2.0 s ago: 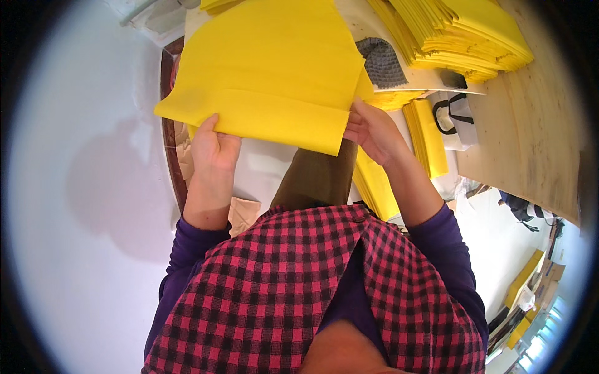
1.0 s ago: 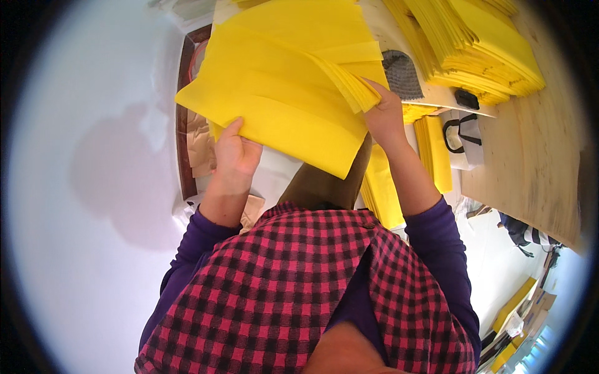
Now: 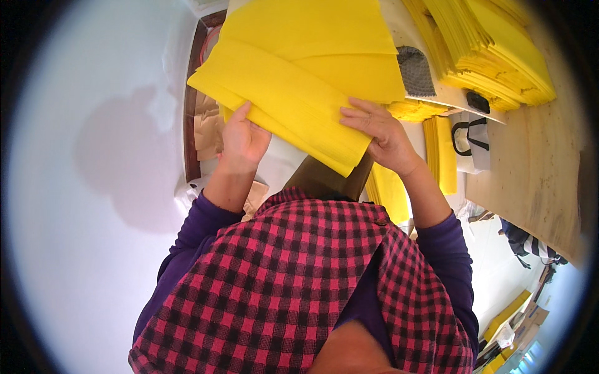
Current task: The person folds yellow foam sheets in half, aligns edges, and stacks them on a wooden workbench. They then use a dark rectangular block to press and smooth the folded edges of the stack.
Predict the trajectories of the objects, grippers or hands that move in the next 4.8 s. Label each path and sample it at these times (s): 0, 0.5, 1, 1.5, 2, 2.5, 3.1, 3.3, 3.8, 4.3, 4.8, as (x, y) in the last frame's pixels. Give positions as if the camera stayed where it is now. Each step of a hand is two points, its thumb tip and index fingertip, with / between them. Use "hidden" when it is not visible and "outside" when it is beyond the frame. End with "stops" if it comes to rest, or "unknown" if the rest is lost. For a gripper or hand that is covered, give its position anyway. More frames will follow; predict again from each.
bundle of yellow foam sheets: (281, 103) (280, 103) (284, 104) (297, 63) (311, 84) (346, 64) (431, 40) (485, 24) (531, 41) (516, 63) (506, 44)
left hand: (248, 100)/(252, 84) (256, 101)/(252, 89) (259, 104)/(255, 88) (269, 55)/(267, 39) (281, 68)/(279, 55) (316, 43)/(314, 24) (413, 22)/(413, 1) outside unknown
right hand: (367, 136)/(344, 122) (372, 143)/(356, 129) (345, 116)/(344, 117) (361, 102)/(351, 96) (351, 120)/(342, 111) (384, 118)/(377, 100) (458, 115)/(451, 97) (513, 99)/(507, 80) (553, 89)/(548, 76) (540, 109)/(534, 96) (544, 84)/(542, 74)

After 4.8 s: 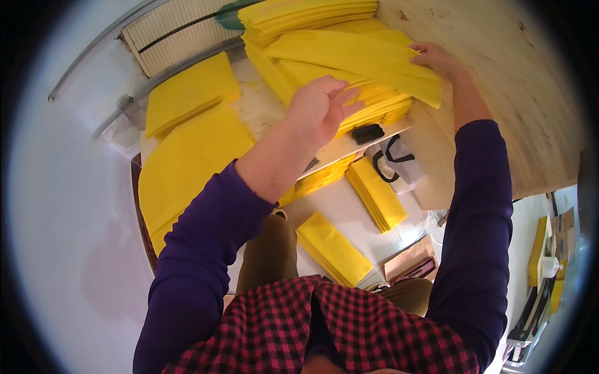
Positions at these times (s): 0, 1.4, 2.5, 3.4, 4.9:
bundle of yellow foam sheets: (360, 56) (297, 82) stops
bundle of yellow foam sheets: (192, 161) (188, 167) (187, 181) (192, 199) (181, 181)
left hand: (340, 79)/(341, 77) (169, 219)/(162, 202) (173, 235)/(167, 214) (176, 246)/(177, 232) (156, 231)/(151, 218)
right hand: (412, 59)/(407, 50) (245, 165)/(237, 149) (249, 194)/(238, 180) (255, 210)/(238, 182) (227, 180)/(227, 174)

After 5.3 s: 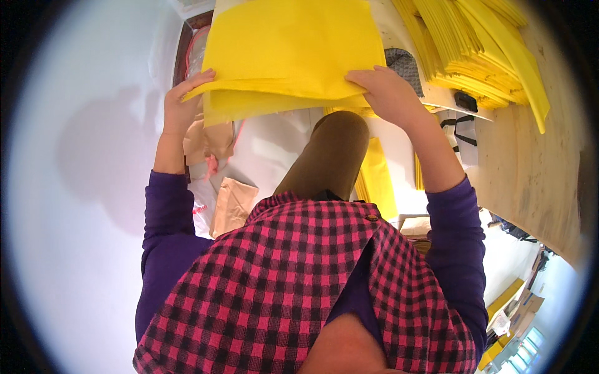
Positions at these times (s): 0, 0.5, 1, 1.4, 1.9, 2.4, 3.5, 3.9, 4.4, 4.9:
bundle of yellow foam sheets: (292, 45) (297, 47) (293, 8) (295, 18) (294, 32) (290, 32) (292, 36) stops
left hand: (203, 88)/(212, 78) (207, 86)/(212, 80) (181, 29)/(186, 26) (185, 53)/(190, 47) (198, 58)/(206, 55) (209, 65)/(214, 57) (203, 56)/(213, 55) (206, 60)/(215, 59) (216, 68)/(220, 60) (205, 57)/(218, 57)
right hand: (367, 90)/(351, 77) (381, 91)/(378, 81) (393, 13)/(394, 21) (392, 31)/(384, 27) (381, 46)/(374, 51) (380, 43)/(373, 49) (394, 38)/(373, 48) stops

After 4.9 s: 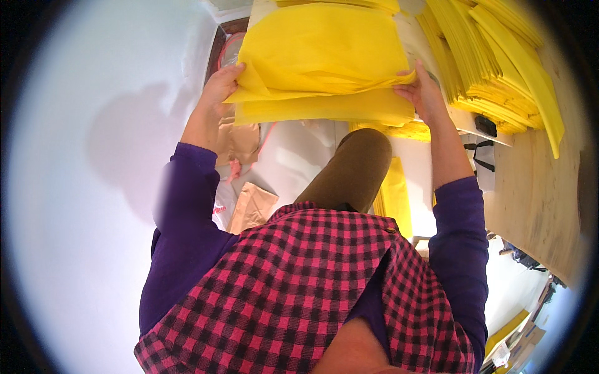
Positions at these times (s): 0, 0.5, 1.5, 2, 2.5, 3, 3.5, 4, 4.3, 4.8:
bundle of yellow foam sheets: (324, 51) (321, 48) (316, 59) (316, 59) (321, 63) (321, 64) (325, 54) stops
left hand: (240, 63)/(252, 65) (243, 64)/(254, 66) (250, 60)/(262, 63) (249, 62)/(257, 62) (255, 98)/(257, 76) (257, 102)/(264, 85) (251, 87)/(257, 77) (249, 84)/(251, 77) (248, 73)/(251, 68) (247, 69)/(250, 67)
right hand: (419, 61)/(399, 72) (419, 60)/(401, 72) (299, 121)/(303, 92) (352, 118)/(356, 81) (358, 123)/(367, 87) (361, 118)/(370, 78) (391, 101)/(385, 84) (407, 82)/(406, 79) (405, 63)/(401, 63) (403, 61)/(403, 62)

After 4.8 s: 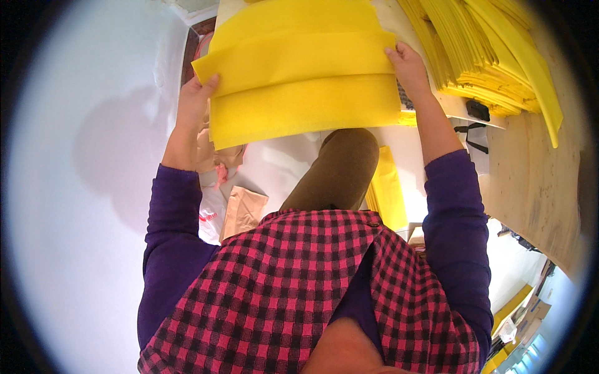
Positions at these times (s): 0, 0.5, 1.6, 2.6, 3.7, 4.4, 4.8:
bundle of yellow foam sheets: (298, 45) (299, 44) (300, 41) (299, 45) (312, 55) stops
left hand: (216, 75)/(220, 72) (210, 77)/(203, 71) unknown
right hand: (385, 49)/(385, 49) (383, 56)/(390, 46) (392, 74)/(384, 77) (391, 65)/(386, 67) (402, 45)/(387, 49) (392, 53)/(391, 57) (392, 53)/(392, 55)

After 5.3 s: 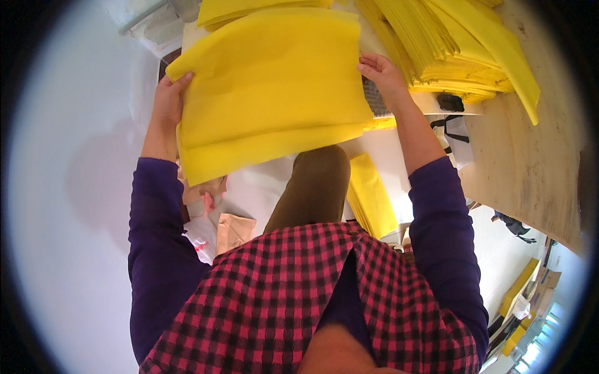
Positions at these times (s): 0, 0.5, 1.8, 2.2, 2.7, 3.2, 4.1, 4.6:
bundle of yellow foam sheets: (273, 73) (275, 67) (273, 80) (275, 89) (272, 99) (275, 97) (271, 96) (288, 101)
left hand: (190, 73)/(192, 63) (187, 79)/(187, 65) (200, 68)/(203, 60) (192, 91)/(196, 81) (174, 111)/(179, 91) (235, 104)/(230, 80) (205, 144)/(200, 126) (248, 147)/(257, 136)
right hand: (357, 64)/(361, 55) (345, 56)/(345, 40) (345, 55)/(343, 48) (354, 75)/(351, 65) (374, 74)/(361, 64) (321, 74)/(319, 63) (312, 68)/(317, 60) (327, 83)/(321, 79)

